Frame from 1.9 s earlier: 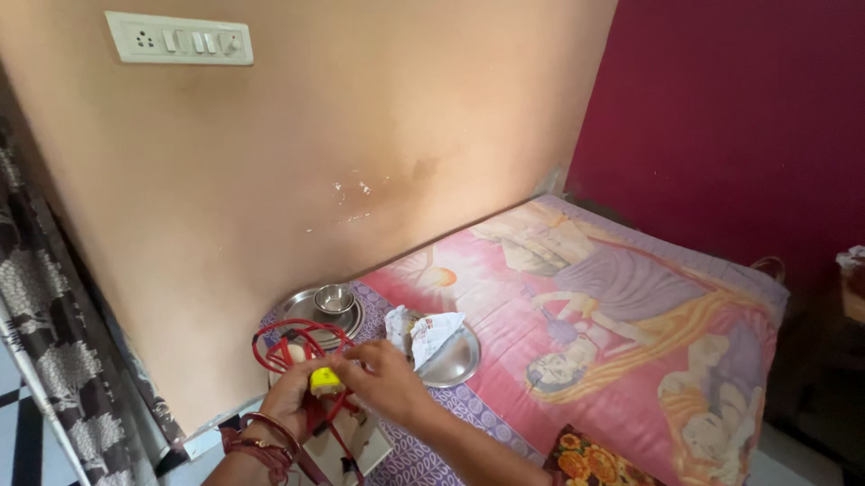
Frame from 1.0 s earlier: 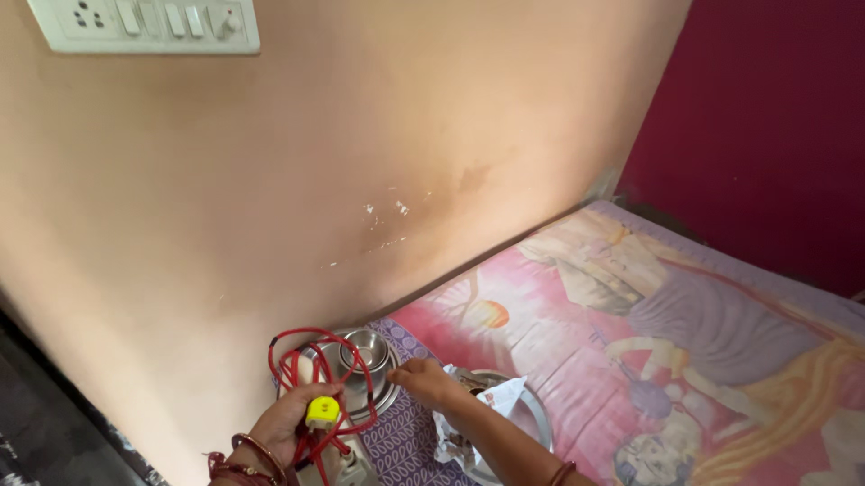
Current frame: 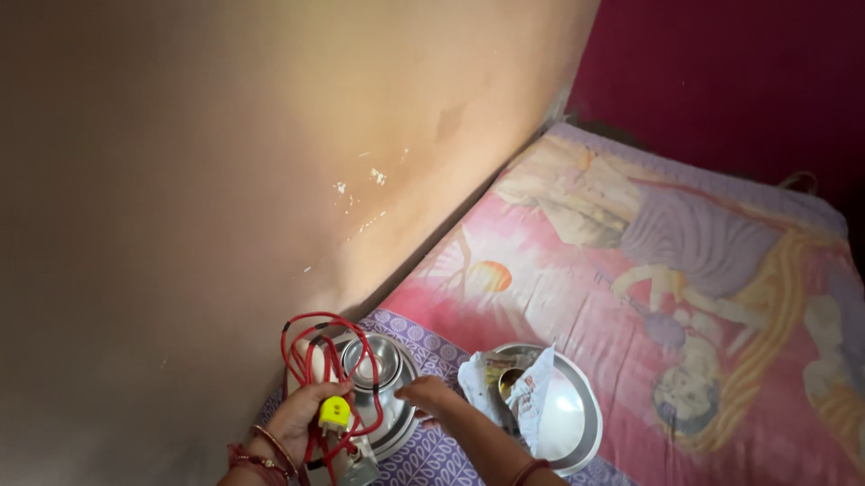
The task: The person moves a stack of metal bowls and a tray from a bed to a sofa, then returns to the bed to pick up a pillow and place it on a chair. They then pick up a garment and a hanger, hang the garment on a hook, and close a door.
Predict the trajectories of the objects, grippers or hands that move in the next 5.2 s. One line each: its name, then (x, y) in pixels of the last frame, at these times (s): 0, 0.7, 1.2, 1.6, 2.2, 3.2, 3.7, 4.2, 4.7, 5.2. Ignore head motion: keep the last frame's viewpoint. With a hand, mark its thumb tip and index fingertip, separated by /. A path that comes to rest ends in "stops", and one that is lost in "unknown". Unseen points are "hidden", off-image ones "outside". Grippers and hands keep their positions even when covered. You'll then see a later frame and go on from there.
white iron with red cord and yellow plug: (331, 412) (305, 419) (290, 434) (270, 433) (252, 446) outside outside outside outside outside
stack of steel plates and bowls: (370, 392) (361, 397) (360, 405) (372, 409) (404, 388) outside outside outside outside outside
left hand: (347, 385)/(351, 396) (318, 412)/(325, 414) (306, 428)/(309, 436) (284, 426)/(289, 431) (272, 429)/(274, 443) outside outside outside outside outside
right hand: (396, 392)/(403, 397) (398, 425)/(420, 427) (400, 445)/(399, 451) (419, 448)/(418, 448) (463, 416)/(462, 421) (439, 461)/(443, 465) outside outside (121, 477)/outside (59, 452)/(63, 452)

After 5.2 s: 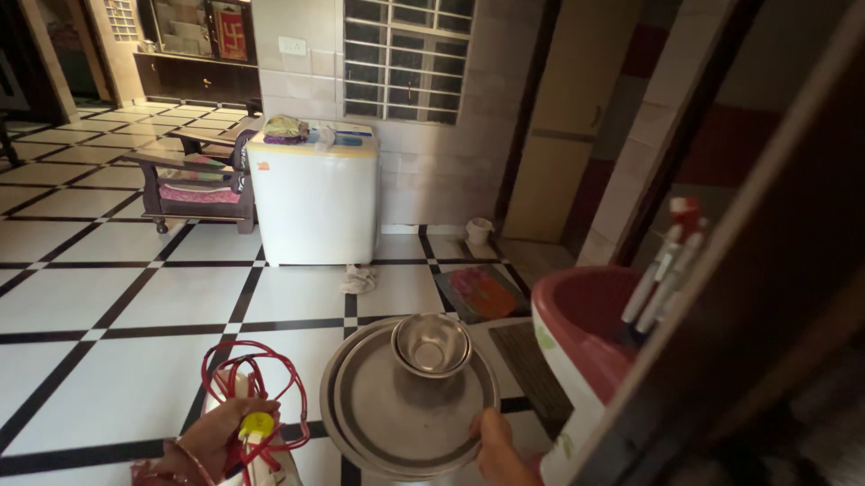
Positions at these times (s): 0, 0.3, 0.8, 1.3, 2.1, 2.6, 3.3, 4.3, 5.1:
white iron with red cord and yellow plug: (253, 424) (240, 355) (214, 294) (190, 249) (164, 209) (153, 189) (126, 187) (124, 200) (152, 219)
stack of steel plates and bowls: (412, 392) (385, 346) (355, 275) (313, 240) (271, 200) (239, 175) (175, 142) (228, 175) (260, 212)
left hand: (269, 406)/(273, 412) (260, 340)/(259, 347) (233, 268)/(237, 274) (204, 232)/(207, 239) (181, 191)/(184, 197) (166, 179)/(169, 183) (131, 177)/(134, 180) (139, 194)/(141, 198) (167, 215)/(169, 220)
right hand: (478, 425)/(479, 427) (442, 366)/(442, 368) (401, 299)/(402, 296) (350, 253)/(355, 252) (307, 213)/(311, 211) (271, 183)/(275, 182) (215, 147)/(215, 150) (247, 189)/(249, 189) (279, 230)/(281, 231)

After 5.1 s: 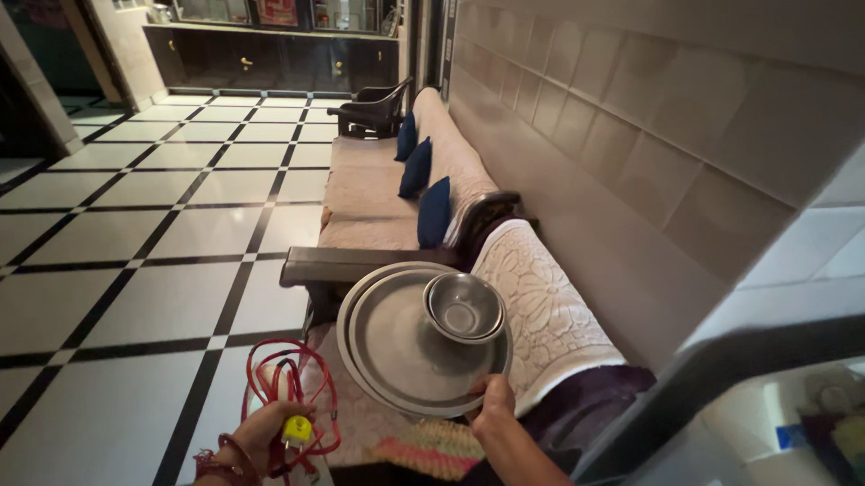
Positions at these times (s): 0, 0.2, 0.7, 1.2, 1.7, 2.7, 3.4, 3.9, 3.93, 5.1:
white iron with red cord and yellow plug: (289, 425) (301, 417) (327, 362) (325, 353) (336, 349) (357, 343) (351, 354) (351, 359) (350, 359) (383, 276)
stack of steel plates and bowls: (426, 335) (442, 339) (458, 317) (430, 283) (429, 281) (440, 287) (433, 275) stops
left hand: (310, 408)/(314, 414) (322, 402)/(326, 411) (348, 364)/(354, 369) (338, 380)/(342, 388) (344, 374)/(346, 382) (348, 359)/(354, 365) (339, 368)/(338, 375) (343, 370)/(331, 373) (343, 370)/(330, 372) (427, 311)/(426, 303)
right hand: (479, 381)/(483, 384) (493, 385)/(497, 388) (510, 399)/(515, 403) (479, 414)/(481, 419) (473, 420)/(475, 420) (462, 435)/(470, 435) (449, 418)/(450, 425) (448, 411)/(447, 428) (448, 411)/(447, 427) (459, 295)/(456, 309)

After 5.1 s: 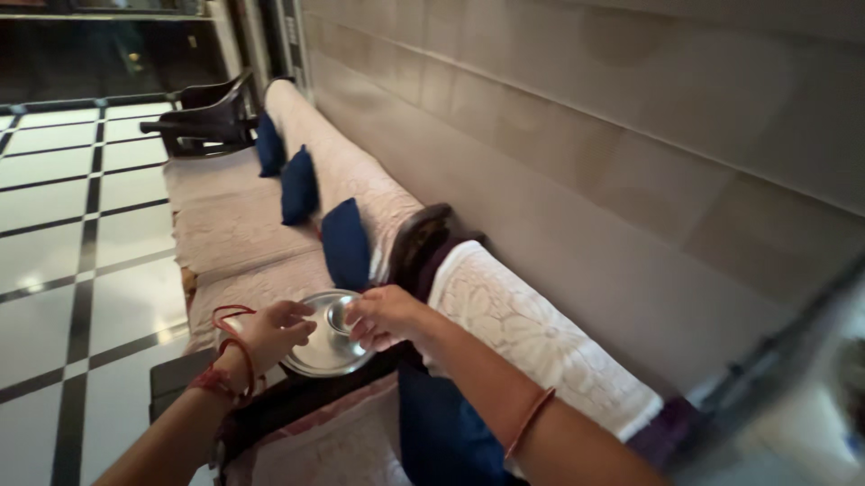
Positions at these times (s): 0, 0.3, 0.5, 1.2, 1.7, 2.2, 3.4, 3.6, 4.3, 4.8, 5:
left hand: (311, 327)/(308, 313) (354, 325)/(355, 319) (363, 324)/(363, 317) (469, 345)/(458, 329) (596, 389)/(587, 363) (750, 472)/(740, 457) outside outside unknown
right hand: (347, 305)/(347, 321) (367, 307)/(368, 325) (370, 313)/(370, 329) (489, 326)/(481, 337) (650, 399)/(634, 403) outside outside unknown

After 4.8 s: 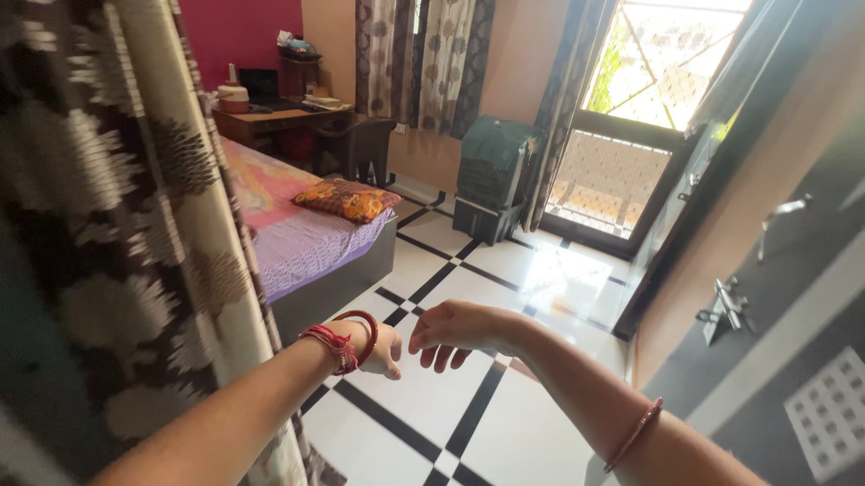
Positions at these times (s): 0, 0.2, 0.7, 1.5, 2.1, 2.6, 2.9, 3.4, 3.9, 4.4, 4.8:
steel tray with newspaper and brass bowl: hidden (209, 241) (209, 241) (209, 241) (209, 241) (209, 241) (209, 241) (209, 241) (205, 238) (200, 234) (189, 220)
left hand: (394, 380)/(389, 357) (408, 344)/(403, 326) (440, 270)/(433, 265) (384, 217)/(379, 219) (297, 203)/(290, 201) (218, 209)/(213, 207) (207, 246)/(200, 243) (219, 294)/(202, 280) (207, 295)/(187, 289) (206, 296)/(188, 290) (191, 274)/(180, 272)
right hand: (421, 340)/(416, 351) (430, 301)/(428, 312) (442, 237)/(440, 246) (391, 186)/(390, 195) (307, 177)/(308, 185) (235, 210)/(235, 218) (228, 254)/(229, 258) (241, 281)/(248, 280) (245, 290)/(248, 294) (243, 294)/(242, 297) (226, 292)/(225, 294)

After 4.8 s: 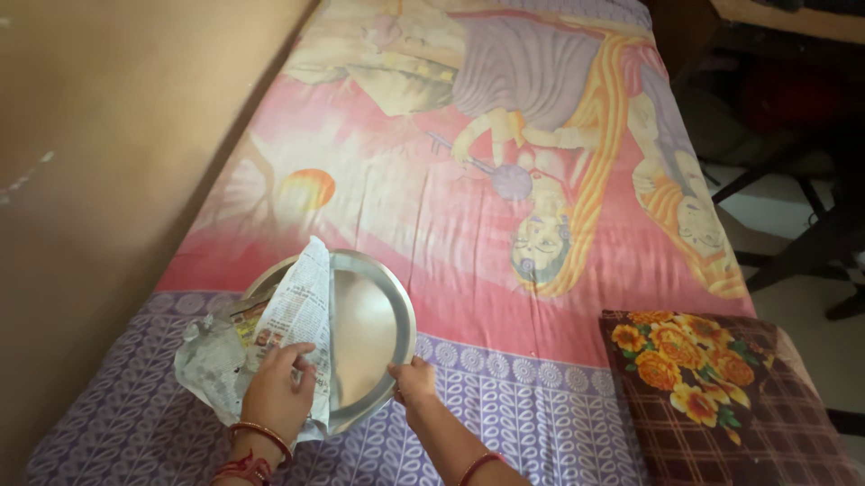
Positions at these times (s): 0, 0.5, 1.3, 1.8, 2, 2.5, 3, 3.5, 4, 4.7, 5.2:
steel tray with newspaper and brass bowl: (315, 342) outside outside outside outside outside outside outside hidden hidden hidden
left hand: (314, 370)/(312, 348) (192, 473)/(143, 433) outside outside outside outside outside outside outside (562, 433)/(550, 388) (554, 454)/(526, 442)
right hand: (391, 365)/(389, 365) (330, 440)/(329, 437) outside outside outside outside outside outside outside (652, 442)/(631, 432) (682, 471)/(684, 463)

